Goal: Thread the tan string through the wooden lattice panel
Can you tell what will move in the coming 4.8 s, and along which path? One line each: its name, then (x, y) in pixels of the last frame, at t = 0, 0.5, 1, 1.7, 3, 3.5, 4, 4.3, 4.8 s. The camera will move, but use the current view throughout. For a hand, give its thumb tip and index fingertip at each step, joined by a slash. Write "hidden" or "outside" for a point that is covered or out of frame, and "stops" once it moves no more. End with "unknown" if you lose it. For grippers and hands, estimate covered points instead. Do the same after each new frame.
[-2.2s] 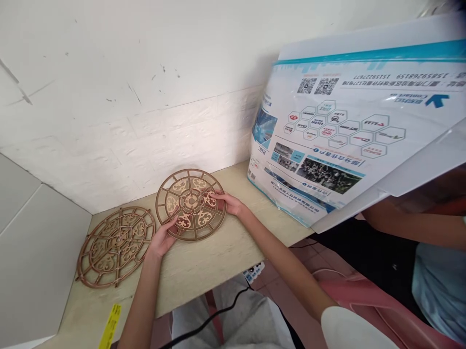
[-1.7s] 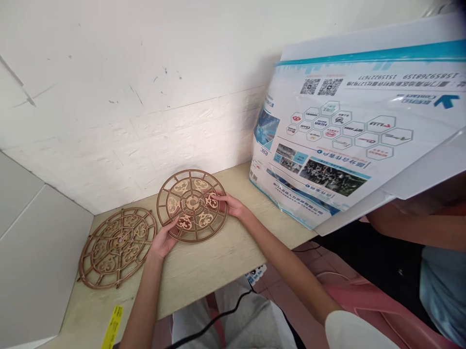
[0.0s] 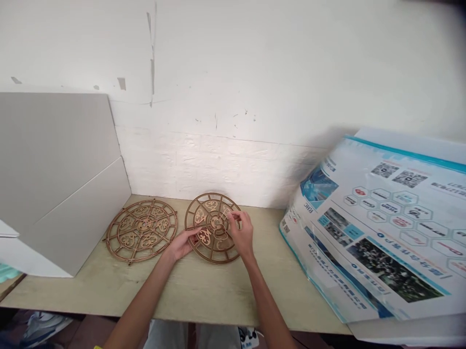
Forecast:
tan string: (230, 213) (265, 204) (272, 222) (282, 194) (273, 255) (253, 266) (256, 269) (258, 271) (253, 267)
left hand: (202, 229)/(206, 229) (202, 229)/(206, 228) (202, 229)/(205, 227) (202, 229)/(206, 227) (202, 228)/(206, 226) (201, 228)/(206, 227) (197, 224)/(202, 222) (190, 217)/(201, 219) (185, 213)/(203, 219)
right hand: (230, 214)/(229, 216) (276, 207)/(276, 203) (280, 201)/(281, 200) (287, 216)/(278, 204) (234, 272)/(230, 272) (222, 225)/(221, 226) (222, 216)/(219, 218) (220, 219)/(215, 218) (217, 220)/(213, 219)

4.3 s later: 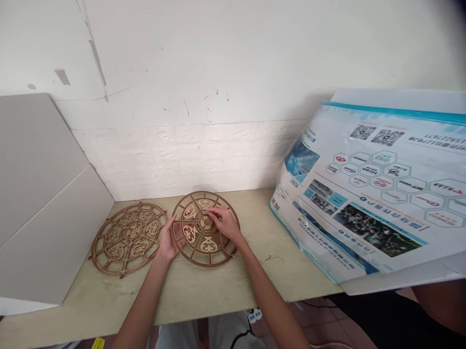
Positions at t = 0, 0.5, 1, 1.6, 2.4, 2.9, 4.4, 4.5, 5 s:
right hand: (210, 212)/(205, 212) (206, 214)/(203, 213) (207, 214)/(201, 215) (208, 217)/(201, 217) (203, 219)/(199, 218) stops

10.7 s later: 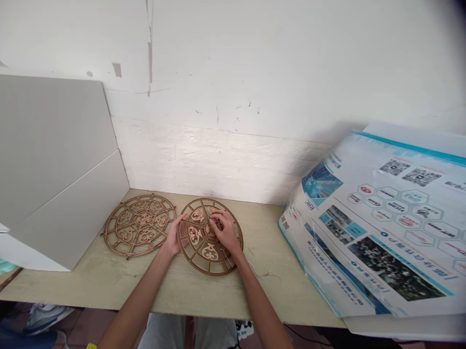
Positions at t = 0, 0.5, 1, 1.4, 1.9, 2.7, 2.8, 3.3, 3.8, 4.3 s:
left hand: (189, 214)/(200, 216) (189, 216)/(197, 217) (191, 217)/(196, 216) (201, 220)/(199, 209) (203, 223)/(203, 221) (202, 222)/(200, 222) (202, 222)/(200, 222) (202, 223)/(200, 222) (198, 217)/(198, 211) (195, 218)/(197, 213)
right hand: (211, 220)/(210, 220) (217, 214)/(217, 217) (218, 214)/(215, 211) (208, 220)/(206, 222) (207, 221)/(205, 222) (204, 223)/(204, 225) (204, 225)/(203, 226) (202, 228)/(200, 228) (208, 219)/(206, 221) (210, 219)/(209, 220)

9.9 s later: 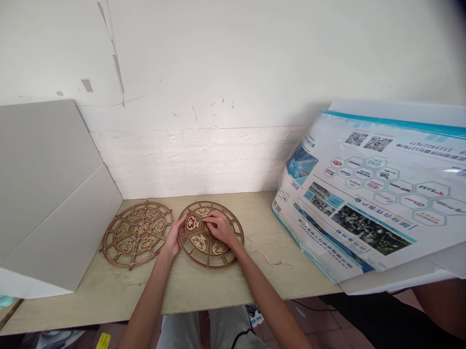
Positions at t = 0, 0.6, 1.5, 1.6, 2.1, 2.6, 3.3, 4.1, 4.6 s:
left hand: (188, 216)/(192, 212) (188, 216)/(192, 213) (189, 217)/(190, 210) (190, 218)/(191, 210) (194, 221)/(192, 211) stops
right hand: (208, 222)/(201, 222) (208, 222)/(202, 222) (210, 217)/(212, 222) (209, 217)/(211, 221) (208, 218)/(208, 220) (208, 219)/(210, 221) (208, 218)/(208, 220) stops

